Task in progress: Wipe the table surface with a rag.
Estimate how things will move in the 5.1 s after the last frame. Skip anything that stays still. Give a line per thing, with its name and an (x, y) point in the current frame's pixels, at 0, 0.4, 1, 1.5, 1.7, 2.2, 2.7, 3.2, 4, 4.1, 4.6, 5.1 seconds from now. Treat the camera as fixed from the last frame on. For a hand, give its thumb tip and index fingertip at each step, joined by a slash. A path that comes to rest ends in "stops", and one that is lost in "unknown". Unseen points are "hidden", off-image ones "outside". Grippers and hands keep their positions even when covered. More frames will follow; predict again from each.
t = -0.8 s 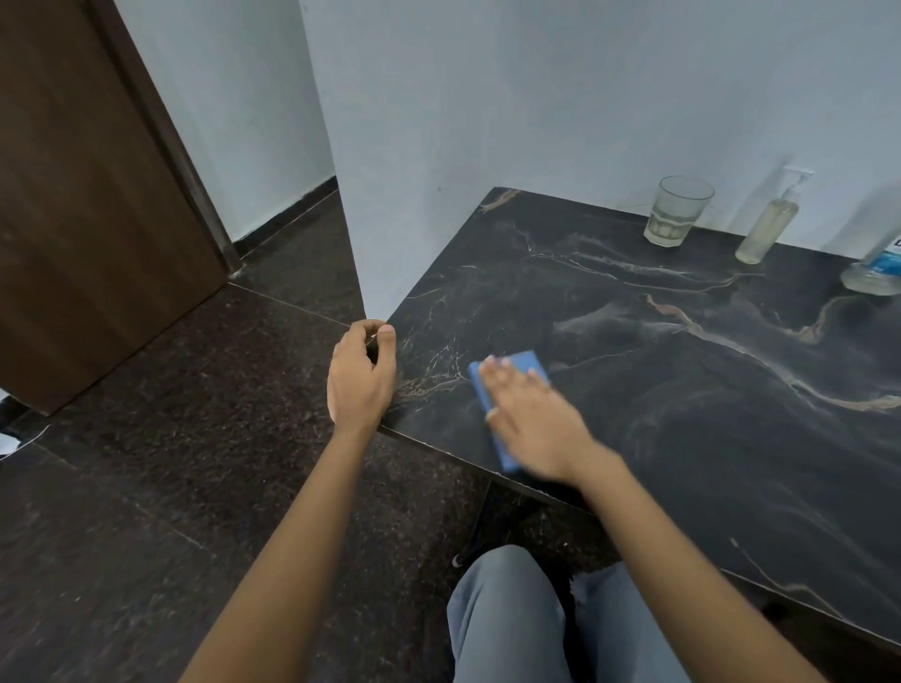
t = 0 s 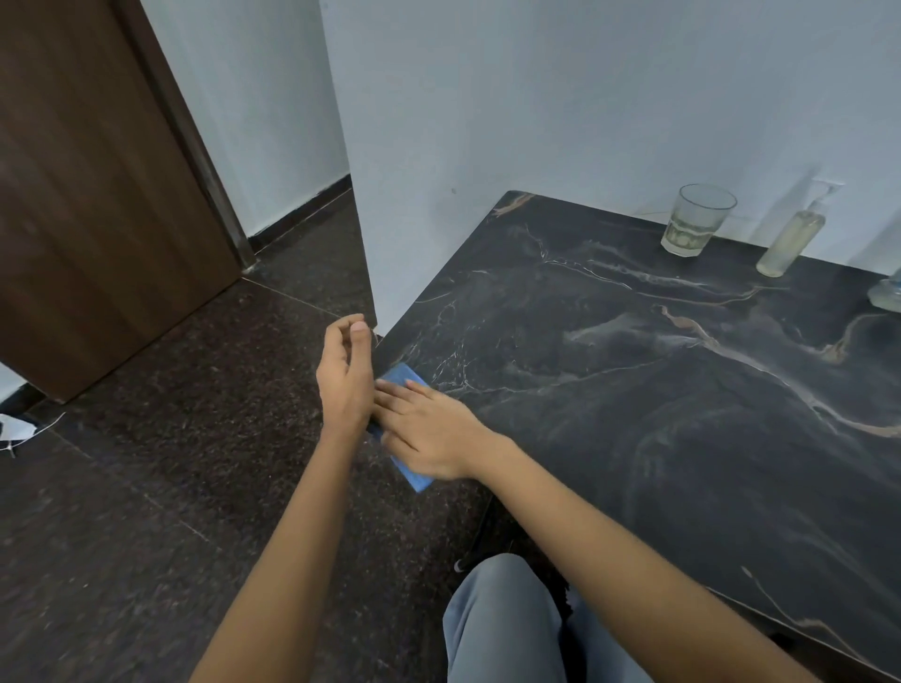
blue rag: (407, 425) (459, 324) (670, 388) (478, 331) (510, 294) (643, 292) (809, 360) outside (813, 547) (698, 535) outside outside
left hand: (355, 325)/(361, 320) (402, 331)/(394, 328) (446, 324)/(439, 326) (446, 297)/(451, 306) (483, 290)/(486, 304) (562, 310)/(561, 321) (629, 355)/(619, 365) (709, 423)/(691, 427) (685, 417)/(674, 415) (674, 408)/(664, 407) (689, 404)/(673, 404) (600, 346)/(591, 354)
right hand: (384, 421)/(366, 387) (451, 317)/(446, 290) (638, 380)/(644, 349) (464, 323)/(462, 295) (497, 284)/(496, 262) (641, 281)/(650, 262) (803, 346)/(819, 327) outside (766, 520)/(797, 475) (670, 520)/(676, 463) outside outside

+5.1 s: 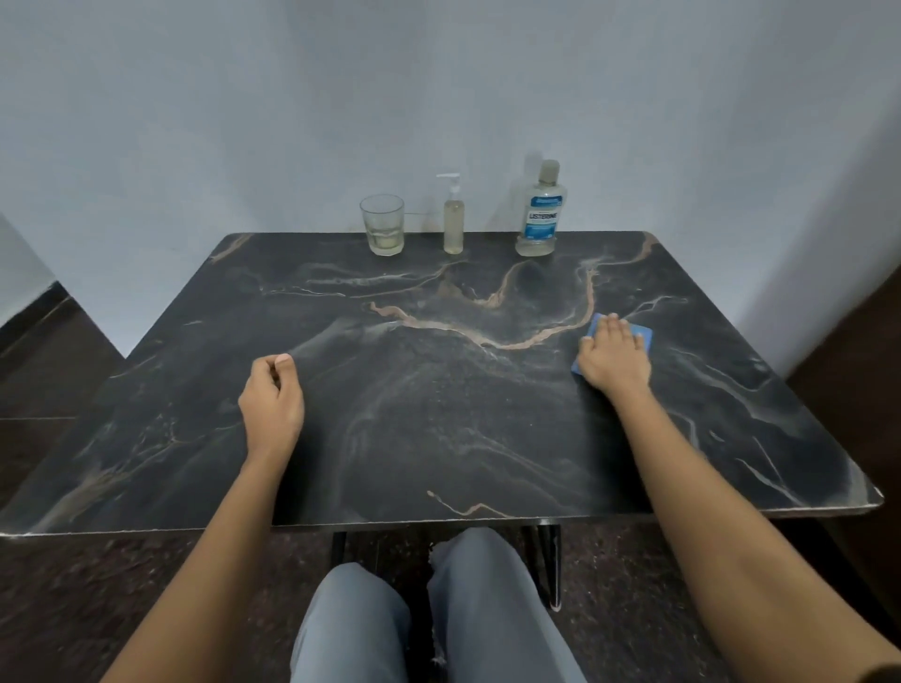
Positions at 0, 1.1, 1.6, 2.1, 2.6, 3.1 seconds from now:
blue rag: (612, 348) (497, 417) (467, 305) (358, 273) (237, 276) (231, 320)
left hand: (279, 357)/(287, 366) (219, 362)/(231, 376) (192, 313)/(200, 329) (185, 307)/(198, 326) (177, 307)/(193, 326) (163, 310)/(181, 323)
right hand: (593, 338)/(610, 319) (472, 401)/(477, 367) (446, 296)/(465, 278) (333, 268)/(355, 252) (210, 275)/(217, 259) (222, 332)/(187, 321)

